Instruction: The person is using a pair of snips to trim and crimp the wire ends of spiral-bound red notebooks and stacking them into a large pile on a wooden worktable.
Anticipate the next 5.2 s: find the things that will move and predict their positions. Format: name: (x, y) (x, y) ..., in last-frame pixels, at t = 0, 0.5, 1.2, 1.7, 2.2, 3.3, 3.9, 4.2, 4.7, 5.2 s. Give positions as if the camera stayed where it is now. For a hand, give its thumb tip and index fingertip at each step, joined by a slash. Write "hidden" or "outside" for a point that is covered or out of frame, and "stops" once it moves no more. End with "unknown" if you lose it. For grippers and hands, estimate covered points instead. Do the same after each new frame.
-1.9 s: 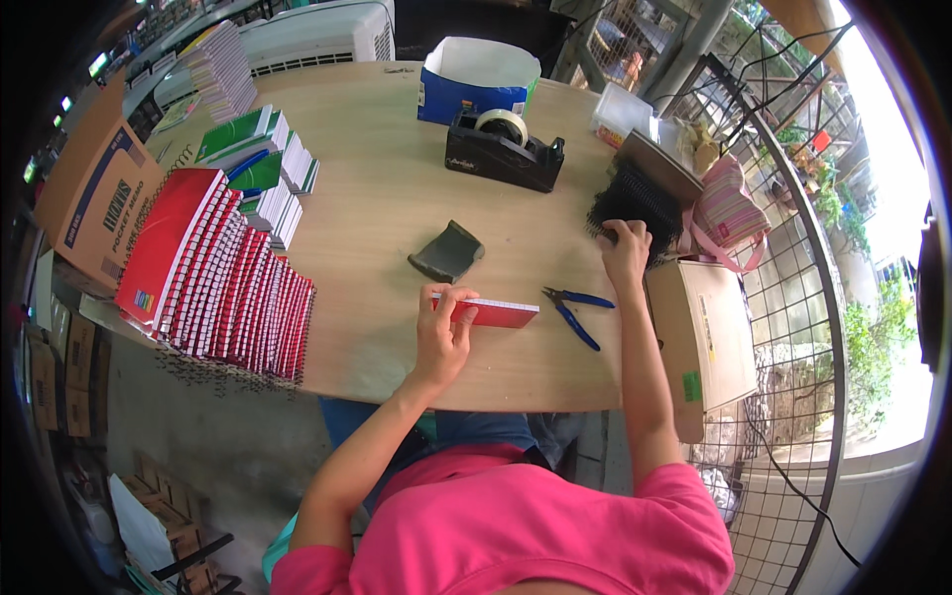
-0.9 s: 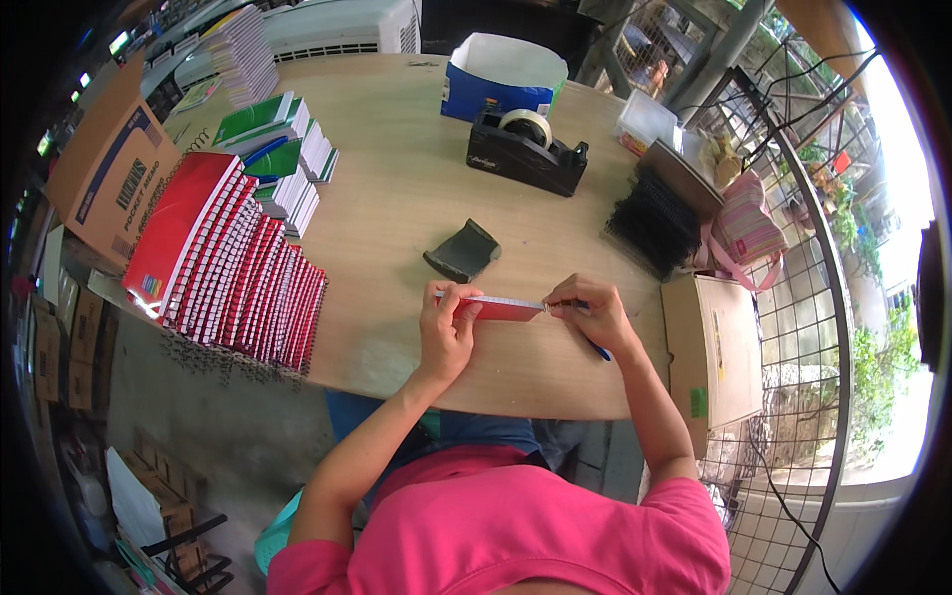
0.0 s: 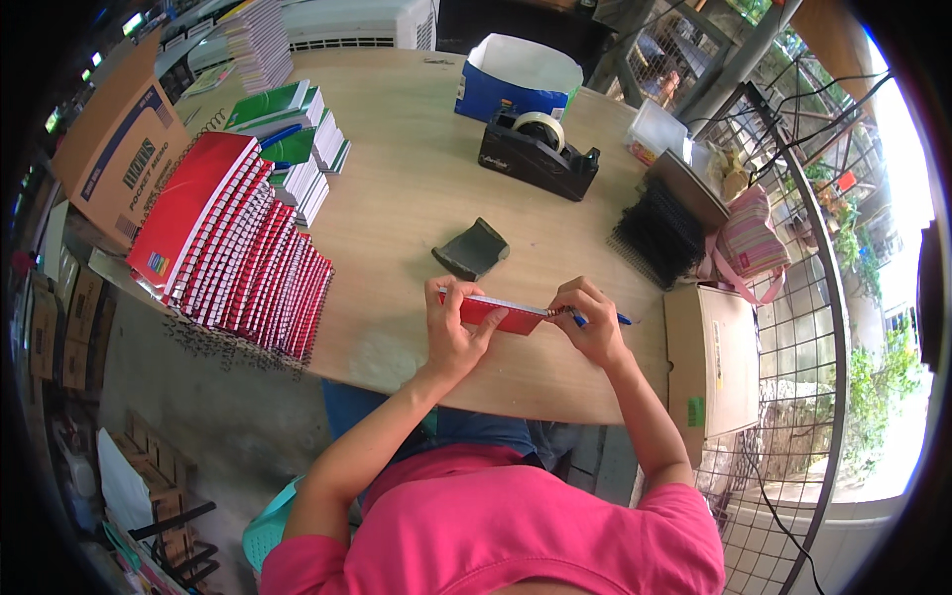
red notebook: (495, 314) (496, 313) (471, 313) (483, 312) (486, 312) (493, 323) (495, 325) (499, 324) (487, 330) (477, 340)
black spiral wire coil: (556, 312) (549, 310) (540, 318) (548, 337) (523, 309) (530, 337) (525, 330) (514, 320) (506, 316) (499, 324)
dark curved rubber pad: (470, 250) (470, 250) (531, 262) (514, 299) (528, 273) (512, 311) (502, 294) (483, 289) (498, 278) (498, 278)
blue-handled snips: (591, 318) (591, 318) (591, 318) (591, 318) (591, 318) (591, 318) (591, 318) (591, 318) (610, 311) (474, 294)
left hand: (505, 308)/(480, 292) (506, 310)/(475, 292) (480, 314)/(443, 291) (490, 312)/(457, 287) (466, 295)/(453, 274) (456, 299)/(450, 292) (458, 302)/(448, 281) (460, 302)/(447, 276) (455, 304)/(438, 257) (457, 303)/(429, 244)
right hand: (552, 317)/(554, 304) (544, 319)/(543, 303) (527, 272)/(504, 262) (542, 293)/(516, 296) (540, 269)/(513, 274) (534, 296)/(516, 292) (512, 280)/(504, 286) (504, 280)/(492, 270) (596, 325)/(615, 297) (522, 297)/(485, 269)

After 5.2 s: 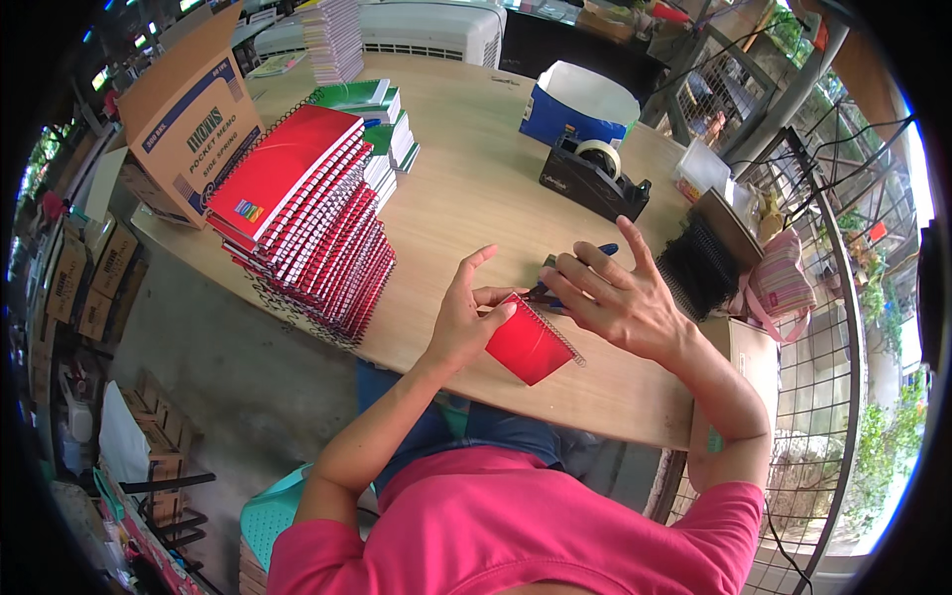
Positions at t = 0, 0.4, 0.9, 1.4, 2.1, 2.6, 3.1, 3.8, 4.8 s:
red notebook: (528, 342) (517, 360) (203, 139) (246, 161) (242, 163) (253, 164) (270, 170) (343, 158) (488, 96)
black spiral wire coil: (550, 329) (560, 334) (258, 162) (310, 194) (290, 194) (295, 205) (296, 213) (353, 203) (447, 110)
blue-handled snips: (565, 277) (572, 304) (642, 337) stops
stack of red spiral notebooks: (309, 235) (309, 235) (309, 235) (309, 235) (302, 232) (303, 227) (309, 228) (359, 224) (448, 166)
left hand: (515, 304)/(494, 248) (521, 310)/(519, 277) (254, 18)/(270, 22) (356, 101)/(374, 88) (232, 169)/(294, 154) (216, 142)/(290, 113) (256, 203)/(305, 185) (344, 225)/(363, 210) (371, 225)/(378, 215)
right hand: (577, 305)/(550, 273) (594, 317)/(594, 291) (640, 351)/(649, 322) (647, 348)/(665, 312) (292, 272)/(295, 170) (285, 252)/(306, 152) (331, 256)/(386, 200) (399, 260)/(437, 230) (634, 352)/(655, 316)

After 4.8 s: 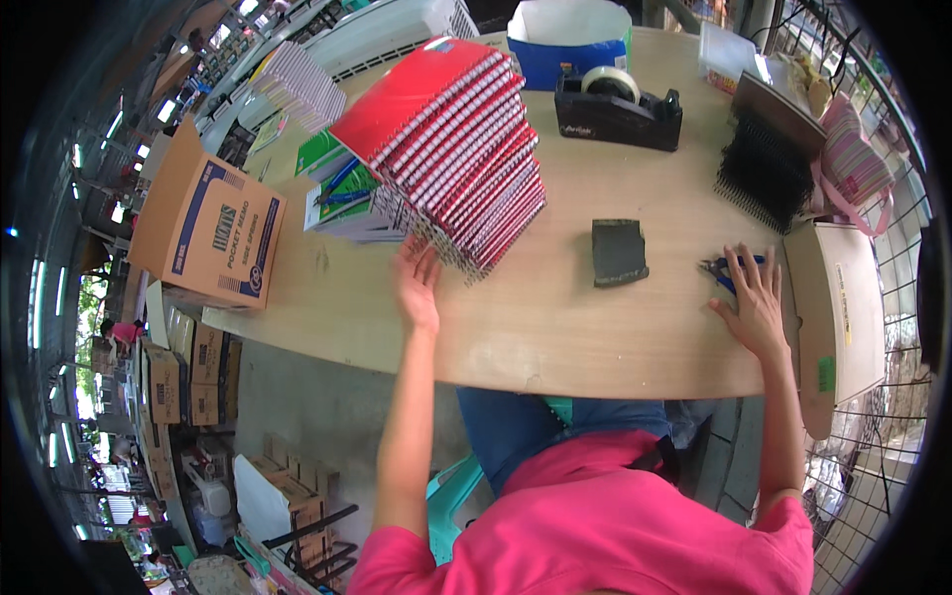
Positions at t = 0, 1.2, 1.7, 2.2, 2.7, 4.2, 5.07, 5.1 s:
blue-handled snips: (724, 269) (557, 169) (525, 263) (517, 264) (522, 259) (511, 263) stops
left hand: (407, 250)/(413, 235) (500, 253)/(459, 239) (490, 264)/(466, 257) (488, 261)/(463, 255) (486, 258)/(462, 249) (470, 257)/(462, 249) stops
right hand: (721, 291)/(732, 245) (510, 190)/(546, 170) (522, 280)/(536, 240) (515, 281)/(532, 246) (514, 275)/(535, 234) (502, 274)/(527, 245) stops

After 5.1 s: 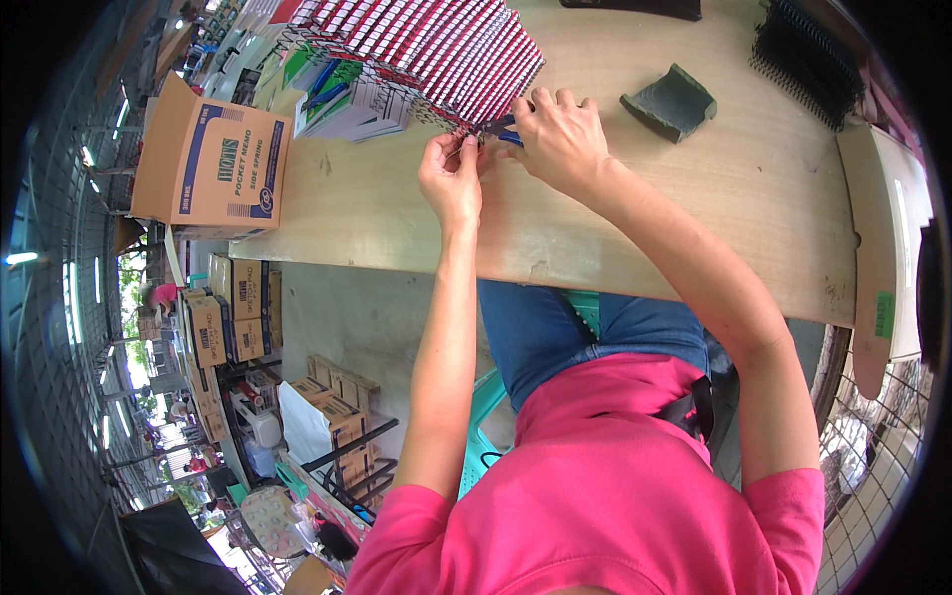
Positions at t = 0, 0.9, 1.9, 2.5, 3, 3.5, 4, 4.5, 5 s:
blue-handled snips: (504, 129) (499, 126) (496, 126) (503, 121) (503, 109) (495, 111) stops
left hand: (469, 136)/(465, 133) (463, 129)/(459, 127) (458, 128)/(452, 123) (453, 127)/(451, 124) (452, 122)/(447, 119) (447, 121)/(440, 114) stops
right hand: (511, 149)/(531, 111) (523, 137)/(530, 112) (509, 144)/(524, 115) (507, 133)/(526, 108) (508, 119)/(528, 98) (501, 126)/(522, 98) stops

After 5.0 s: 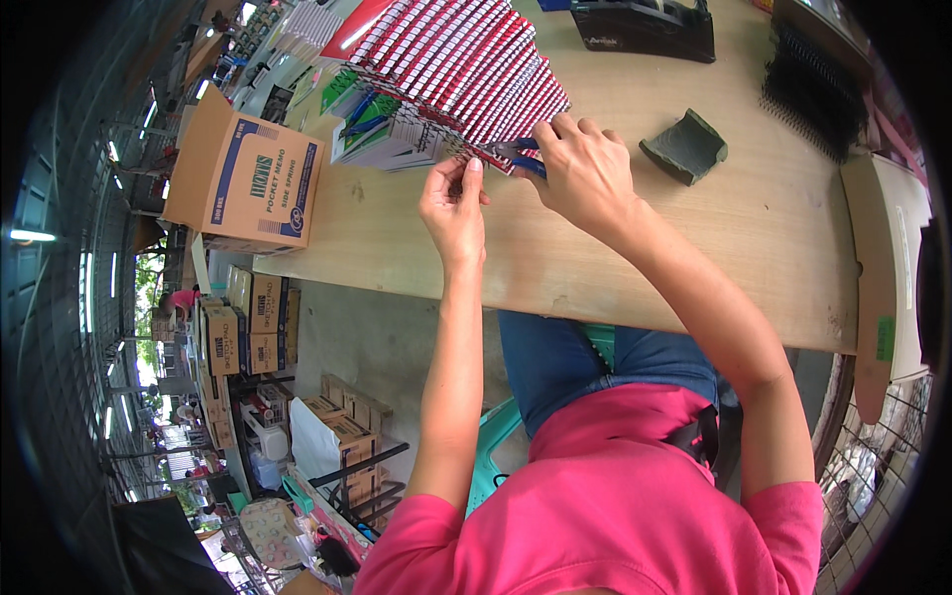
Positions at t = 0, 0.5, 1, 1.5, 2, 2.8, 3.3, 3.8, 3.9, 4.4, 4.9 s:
blue-handled snips: (521, 153) (513, 148) (522, 147) (515, 140) (521, 131) (500, 125) (492, 121) (522, 121) (601, 113) (793, 146) (532, 113)
bunch of black wire offcuts: (455, 189) (456, 184) (451, 187) (445, 181) (440, 177) (426, 162) (423, 161) (422, 172) (460, 187) outside hidden
left hand: (475, 159)/(470, 157) (477, 159)/(469, 154) (473, 160)/(463, 153) (465, 154)/(453, 146) (461, 147)/(448, 141) (445, 131)/(440, 130) (442, 132)/(435, 129) (434, 148)/(437, 140) (448, 161)/(464, 150) outside (425, 148)/(391, 138)
right hand: (530, 171)/(547, 139) (527, 165)/(543, 137) (529, 167)/(549, 137) (527, 156)/(543, 131) (524, 149)/(542, 119) (508, 145)/(530, 116) (494, 137)/(520, 104) (526, 135)/(548, 114) (582, 118)/(603, 110) (790, 118)/(768, 124) (537, 136)/(553, 90)

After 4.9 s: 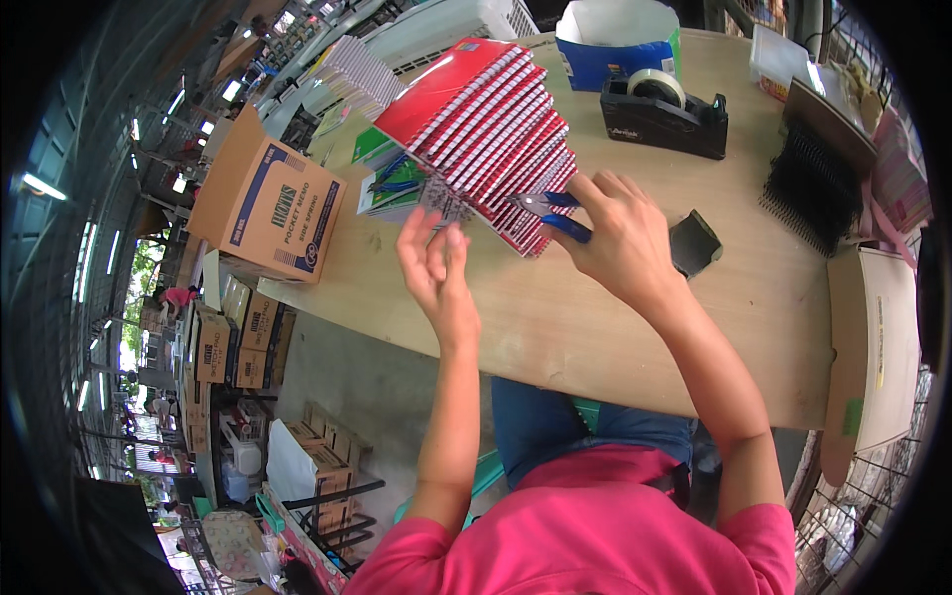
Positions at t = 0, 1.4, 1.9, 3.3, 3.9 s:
blue-handled snips: (556, 213) (518, 204) (520, 205) (502, 186) (508, 175)
left hand: (458, 232)/(426, 214) (470, 209)/(460, 198) (468, 209)/(459, 200) (448, 192)/(441, 178) (440, 179)/(435, 168)
right hand: (557, 234)/(577, 195) (531, 234)/(544, 192) (539, 233)/(550, 201) (533, 203)/(540, 183) (537, 201)/(542, 177)

